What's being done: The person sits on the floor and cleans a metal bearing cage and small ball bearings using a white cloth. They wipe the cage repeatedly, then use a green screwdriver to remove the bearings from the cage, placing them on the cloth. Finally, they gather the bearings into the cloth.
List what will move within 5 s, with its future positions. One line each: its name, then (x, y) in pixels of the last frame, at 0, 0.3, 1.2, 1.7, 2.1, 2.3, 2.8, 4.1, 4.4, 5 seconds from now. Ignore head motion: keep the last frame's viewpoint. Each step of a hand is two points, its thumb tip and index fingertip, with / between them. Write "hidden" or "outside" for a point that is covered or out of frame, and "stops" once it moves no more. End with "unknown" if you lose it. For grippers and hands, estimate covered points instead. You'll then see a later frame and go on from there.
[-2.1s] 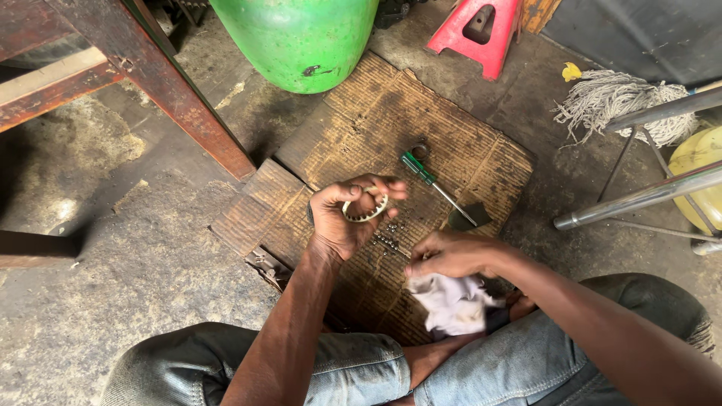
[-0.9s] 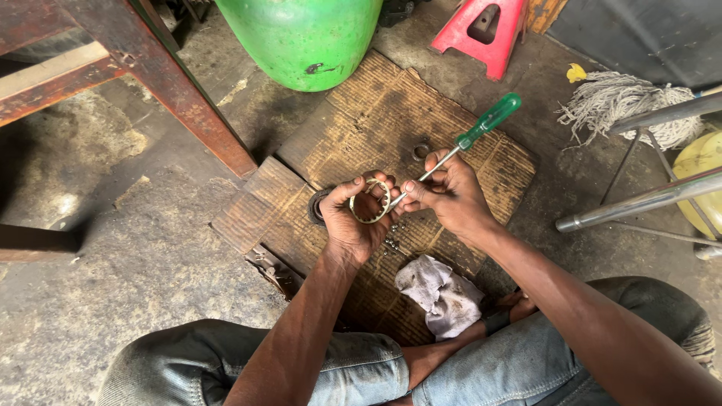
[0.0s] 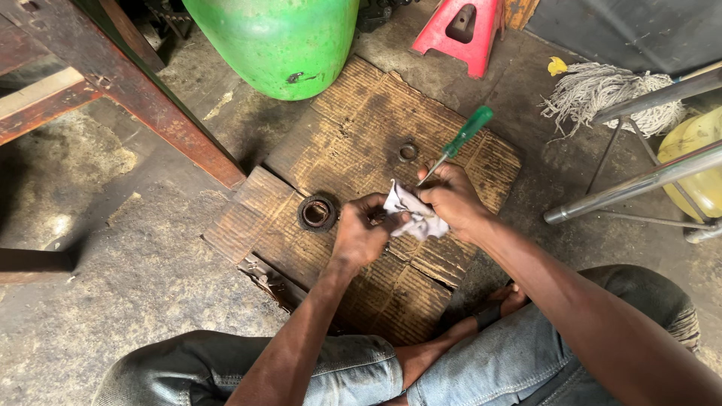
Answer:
stained white cloth: (414, 213) (423, 252) (446, 282) stops
green-handled screwdriver: (448, 155) (497, 121) (426, 163) (415, 169) (415, 169) (418, 170) (424, 164) (416, 178) (416, 179) (430, 169)
left hand: (405, 218)/(401, 210) (412, 264)/(415, 234) (312, 159)/(364, 188) (308, 160)/(361, 189) (306, 160)/(358, 189) (305, 161)/(358, 188) (300, 163)/(355, 187) (300, 168)/(348, 186) (299, 168)/(347, 187) (319, 170)/(365, 192)
right hand: (422, 193)/(418, 182) (454, 150)/(465, 140) (390, 200)/(401, 182) (379, 208)/(392, 190) (382, 206)/(395, 189) (379, 206)/(394, 191) (380, 205)/(395, 193) (371, 221)/(386, 213) (373, 218)/(387, 205) (375, 209)/(390, 196)

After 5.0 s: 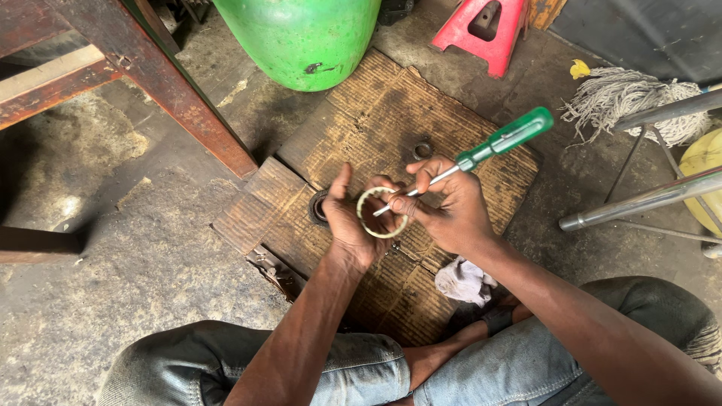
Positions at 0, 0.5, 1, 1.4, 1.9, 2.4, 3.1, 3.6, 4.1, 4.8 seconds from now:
stained white cloth: (464, 282) (464, 282) (464, 282) (464, 282) (464, 282) (464, 282) (464, 282) (464, 282) (474, 287) (403, 209)
green-handled screwdriver: (464, 166) (444, 167) (440, 171) (443, 172) (453, 173) (443, 182) (473, 173) (450, 205) (472, 227) (472, 227)
notched bearing cage ring: (381, 212) (390, 224) (391, 224) (390, 223) (388, 221) (388, 220) (391, 223) (364, 238) (365, 270) (349, 291)
left hand: (338, 162)/(384, 187) (333, 165)/(407, 182) (324, 171)/(406, 187) (325, 173)/(402, 188) (324, 176)/(402, 194) (326, 176)/(397, 195) (331, 169)/(402, 196) (383, 232)/(374, 203) (378, 246)/(373, 250) (377, 198)/(386, 199)
right hand: (394, 205)/(410, 193) (387, 210)/(402, 203) (387, 210)/(402, 207) (386, 208)/(402, 201) (393, 206)/(412, 198) (390, 214)/(407, 209) (406, 190)/(419, 188) (457, 230)/(456, 224) (453, 272)/(446, 257) (429, 199)/(419, 174)

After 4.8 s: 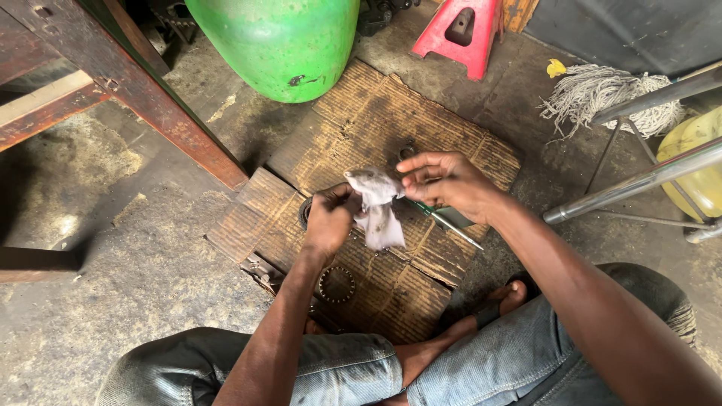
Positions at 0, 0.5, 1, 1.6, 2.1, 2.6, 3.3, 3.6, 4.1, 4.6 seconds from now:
stained white cloth: (377, 206) (395, 182) (397, 201) (308, 177) (294, 210) (313, 200) (322, 218) (342, 235) (300, 207) (299, 208)
small steel ball bearings: (368, 243) (368, 243) (368, 243) (368, 243) (368, 243) (368, 243) (368, 243) (346, 223) (294, 200) (292, 201)
left hand: (358, 199)/(367, 199) (360, 210)/(359, 186) (363, 195)/(367, 195) (301, 159)/(311, 147) (319, 178)/(312, 181) (294, 167)/(303, 166) (308, 185)/(330, 182) (341, 194)/(367, 190) (280, 172)/(306, 167) (279, 172)/(302, 166)
right hand: (407, 197)/(397, 174) (416, 163)/(409, 164) (418, 157)/(416, 163) (357, 232)/(347, 218) (398, 216)/(394, 199) (398, 240)/(378, 231) (405, 212)/(405, 210) (378, 204)/(366, 198) (408, 204)/(397, 202) (384, 261)/(364, 247)

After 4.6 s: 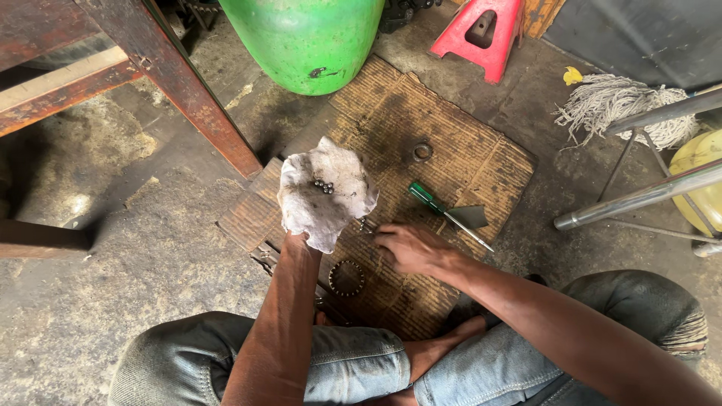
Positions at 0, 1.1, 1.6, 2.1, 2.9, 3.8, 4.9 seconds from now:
stained white cloth: (325, 195) (332, 200) (362, 215) (340, 202) (320, 190) (324, 193) (327, 197)
small steel ball bearings: (324, 186) (332, 193) (367, 206) (345, 195) (324, 184) (326, 185) (331, 190)
left hand: (303, 161)/(325, 157) (311, 166)/(332, 161) (343, 179)/(364, 176) (323, 164)/(343, 163) (302, 156)/(322, 154) (309, 161)/(328, 160) (316, 161)/(337, 158)
right hand: (397, 256)/(378, 241) (406, 254)/(401, 250) (405, 195)/(393, 182) (419, 185)/(410, 171) (415, 211)/(405, 206) (402, 256)/(396, 248) (406, 265)/(400, 258)

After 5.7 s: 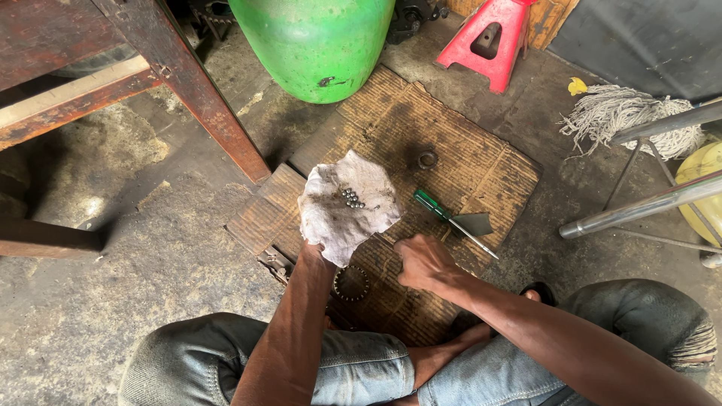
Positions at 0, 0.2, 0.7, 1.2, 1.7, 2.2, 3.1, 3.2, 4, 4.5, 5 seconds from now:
stained white cloth: (347, 205) (348, 206) (358, 215) (302, 195) (309, 195) (308, 197) (312, 204) (315, 205) (342, 218) (246, 193) (259, 193)
small steel ball bearings: (352, 198) (354, 200) (361, 208) (308, 188) (315, 191) (315, 193) (320, 199) (322, 201) (348, 212) (254, 189) (267, 187)
black round bearing housing: hidden hidden hidden (345, 218) (345, 218) (345, 218) hidden hidden hidden (333, 213) (386, 228)
left hand: (333, 173)/(353, 171) (333, 178)/(352, 177) (350, 183)/(363, 178) (295, 174)/(303, 169) (299, 173)/(310, 167) (299, 169)/(314, 162) (302, 173)/(322, 165) (303, 175)/(323, 166) (329, 183)/(355, 176) (237, 161)/(257, 161) (248, 164)/(270, 162)
right hand: (413, 269)/(412, 258) (414, 249)/(414, 245) (398, 184)/(389, 175) (372, 238)/(369, 212) (380, 221)/(372, 215) (389, 229)/(369, 211) (396, 253)/(391, 249) (393, 253)/(392, 250) (365, 177)/(359, 174) (335, 236)/(345, 185) (388, 255)/(390, 206)

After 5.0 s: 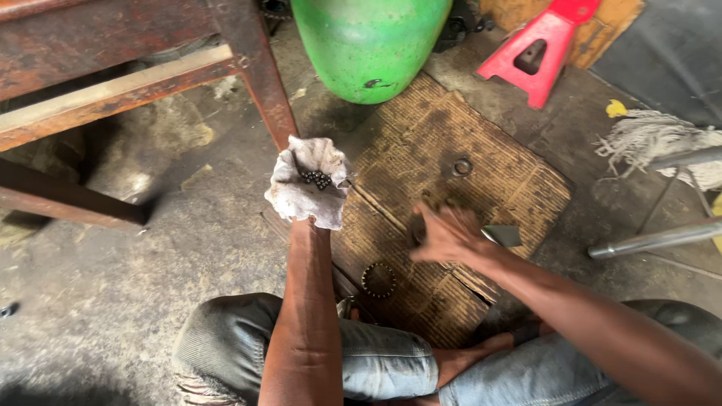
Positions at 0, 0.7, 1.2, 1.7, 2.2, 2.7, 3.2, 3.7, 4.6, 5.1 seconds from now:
stained white cloth: (308, 183) (413, 215) (423, 221) (413, 230) (412, 219) (425, 218) (414, 218) (424, 218) (436, 200) (434, 200)
small steel ball bearings: (316, 178) (420, 210) hidden hidden hidden hidden hidden hidden hidden hidden
black round bearing housing: (420, 229) (465, 266) stops
left hand: (301, 154)/(321, 154) (404, 181)/(426, 186) (424, 192)/(443, 197) (421, 205)/(439, 204) (420, 208)/(441, 203) (428, 211)/(449, 201) (412, 197)/(444, 202) (431, 207)/(450, 215) (446, 231)/(447, 223) (458, 207)/(457, 198)
right hand: (419, 255)/(424, 209) (463, 183)/(440, 199) (481, 165)/(458, 189) (427, 209)/(424, 197) (437, 197)/(428, 199) (435, 207)/(445, 182) (441, 255)/(440, 200) (447, 227)/(441, 210) (456, 209)/(449, 204) (479, 177)/(447, 180)

